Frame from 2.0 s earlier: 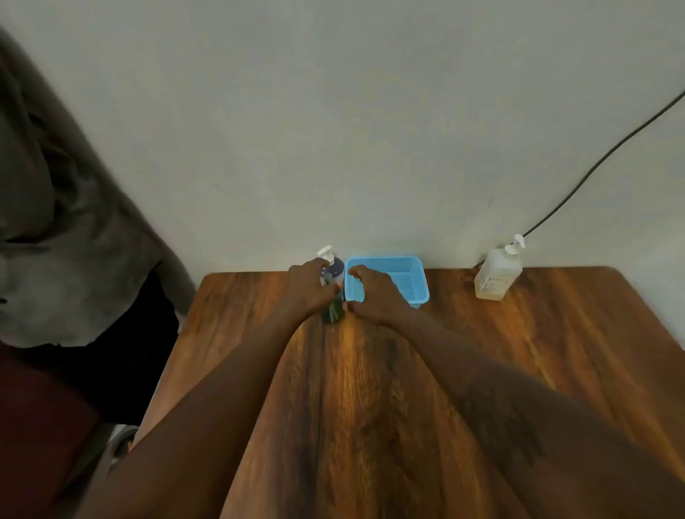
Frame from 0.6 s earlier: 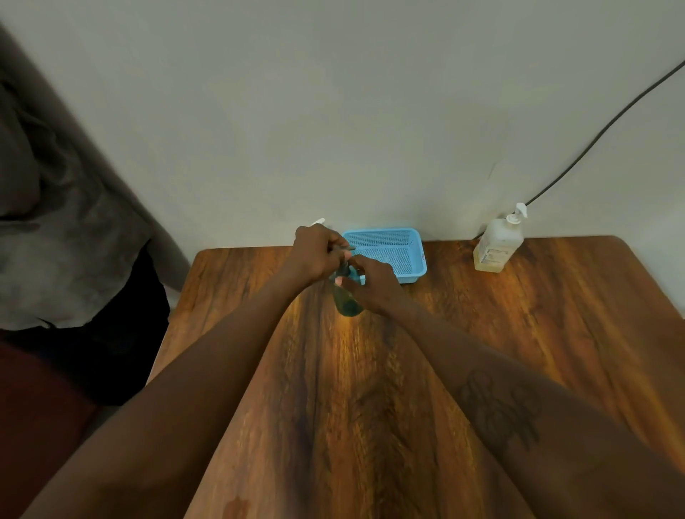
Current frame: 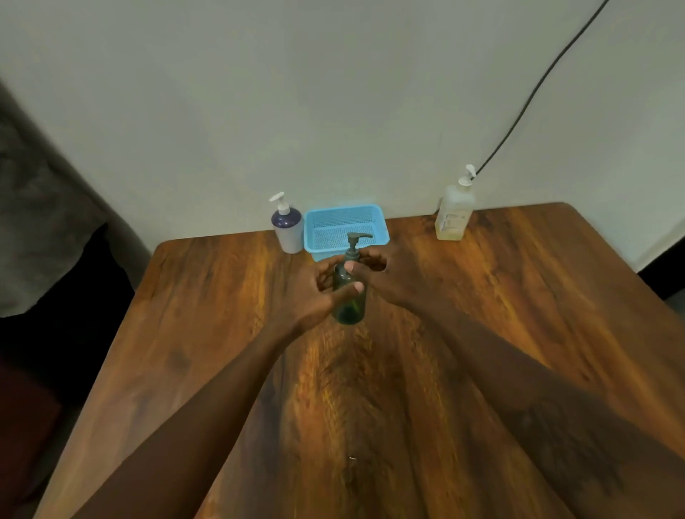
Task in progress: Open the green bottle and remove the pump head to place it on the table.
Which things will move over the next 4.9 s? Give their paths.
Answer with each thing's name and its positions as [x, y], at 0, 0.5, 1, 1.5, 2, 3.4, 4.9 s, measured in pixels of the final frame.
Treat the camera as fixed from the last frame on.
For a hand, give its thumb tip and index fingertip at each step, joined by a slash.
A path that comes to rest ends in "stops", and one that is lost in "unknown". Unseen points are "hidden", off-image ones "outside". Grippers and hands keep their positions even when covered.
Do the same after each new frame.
green bottle: [349, 296] [364, 330] [365, 362] [364, 348] [362, 347] [331, 337] [357, 353]
gray-green pump head: [354, 246] [369, 282] [367, 306] [378, 300] [379, 307] [401, 311] [381, 352]
left hand: [360, 287]/[350, 260] [387, 326]/[359, 289] [378, 353]/[367, 329] [380, 343]/[371, 313] [382, 349]/[362, 308] [344, 336]/[319, 301] [403, 306]/[375, 261]
right hand: [349, 263]/[353, 257] [361, 302]/[366, 283] [366, 315]/[359, 306] [371, 318]/[365, 292] [370, 320]/[370, 299] [399, 315]/[405, 305] [401, 305]/[423, 278]

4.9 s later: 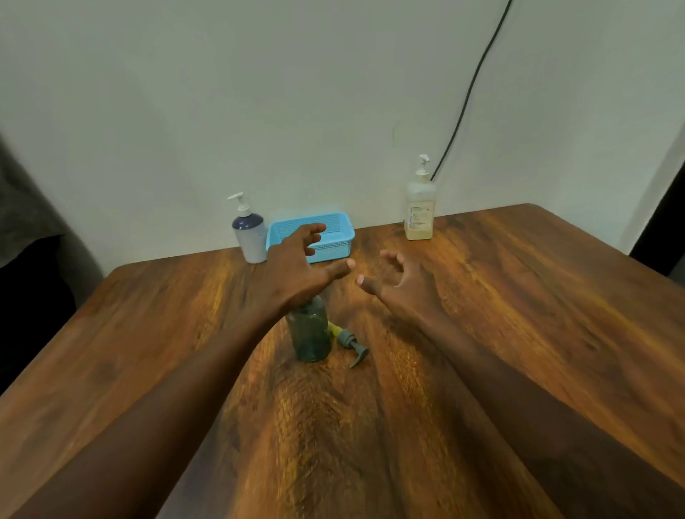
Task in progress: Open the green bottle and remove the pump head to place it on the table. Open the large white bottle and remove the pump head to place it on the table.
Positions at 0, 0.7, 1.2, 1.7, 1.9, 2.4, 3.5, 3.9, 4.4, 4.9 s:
large white bottle: [420, 210] [420, 210] [422, 210] [423, 233] [410, 246] [390, 260] [396, 266] [399, 264] [398, 268] [396, 271]
white pump head: [423, 168] [423, 168] [423, 168] [423, 168] [423, 168] [389, 185] [400, 184] [400, 189] [399, 195] [403, 200]
left hand: [357, 258]/[327, 222] [425, 200]/[402, 181] [428, 198]/[420, 200] [407, 226]/[403, 202] [414, 233]/[407, 211] [401, 249]/[388, 223] [404, 252]/[393, 230] [409, 250]/[394, 226] [409, 253]/[394, 228] [406, 262]/[394, 236]
right hand: [361, 271]/[384, 248] [423, 208]/[446, 187] [420, 199]/[431, 184] [418, 208]/[421, 200] [410, 215]/[409, 206] [379, 202]/[387, 194] [388, 192]/[383, 199] [398, 202]/[394, 179] [399, 202]/[401, 175] [402, 213]/[408, 154]

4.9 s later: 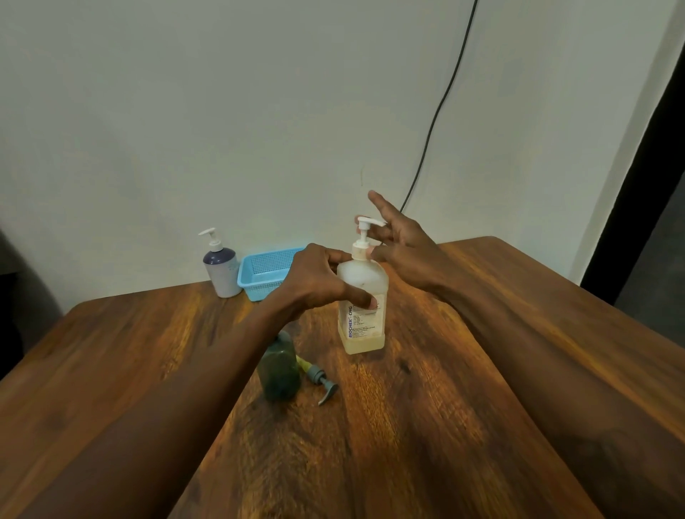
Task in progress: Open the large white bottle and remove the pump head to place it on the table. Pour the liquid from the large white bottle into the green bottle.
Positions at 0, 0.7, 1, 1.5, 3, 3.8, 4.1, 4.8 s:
green bottle: [279, 369] [279, 369] [279, 369] [279, 369] [279, 369] [275, 348] [280, 329] [283, 327]
large white bottle: [362, 306] [355, 310] [351, 308] [350, 307] [355, 321] [346, 324] [340, 308] [334, 286]
white pump head: [363, 241] [389, 204] [412, 191] [425, 239] [365, 358] stops
left hand: [371, 297]/[359, 272] [364, 302]/[351, 272] [359, 301]/[344, 272] [357, 301]/[341, 272] [326, 309]/[314, 273] [286, 356]/[276, 322] [294, 333]/[277, 296] [299, 337]/[285, 298]
right hand: [364, 251]/[369, 197] [373, 210]/[387, 188] [396, 200]/[417, 164] [408, 244]/[422, 235] [356, 317]/[362, 283] [324, 329]/[349, 283] [319, 321]/[333, 270] [314, 302]/[321, 257]

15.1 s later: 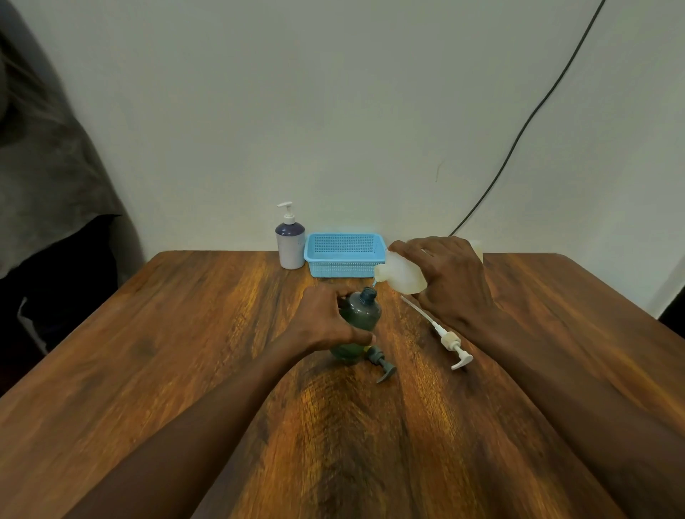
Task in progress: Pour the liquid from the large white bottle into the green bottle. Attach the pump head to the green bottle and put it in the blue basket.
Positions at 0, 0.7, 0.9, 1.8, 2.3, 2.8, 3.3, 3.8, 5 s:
green bottle: [358, 323] [355, 321] [355, 321] [354, 323] [355, 322] [352, 322] [336, 325] [337, 328] [306, 334]
gray-green pump head: [376, 355] [376, 355] [376, 355] [376, 355] [376, 355] [376, 355] [376, 355] [376, 355] [337, 318]
large white bottle: [414, 272] [413, 272] [412, 272] [413, 271] [414, 272] [412, 276] [403, 305] [403, 307] [405, 292]
left hand: [374, 332]/[362, 301] [374, 332]/[362, 299] [374, 332]/[362, 298] [373, 332]/[361, 300] [372, 332]/[361, 299] [373, 331]/[358, 303] [354, 335]/[342, 298] [354, 338]/[340, 300] [319, 344]/[310, 304]
right hand: [406, 285]/[401, 241] [406, 286]/[400, 242] [405, 286]/[399, 242] [406, 286]/[398, 243] [406, 286]/[398, 242] [389, 294]/[402, 246] [384, 305]/[415, 265] [388, 303]/[422, 259] [348, 308]/[332, 292]

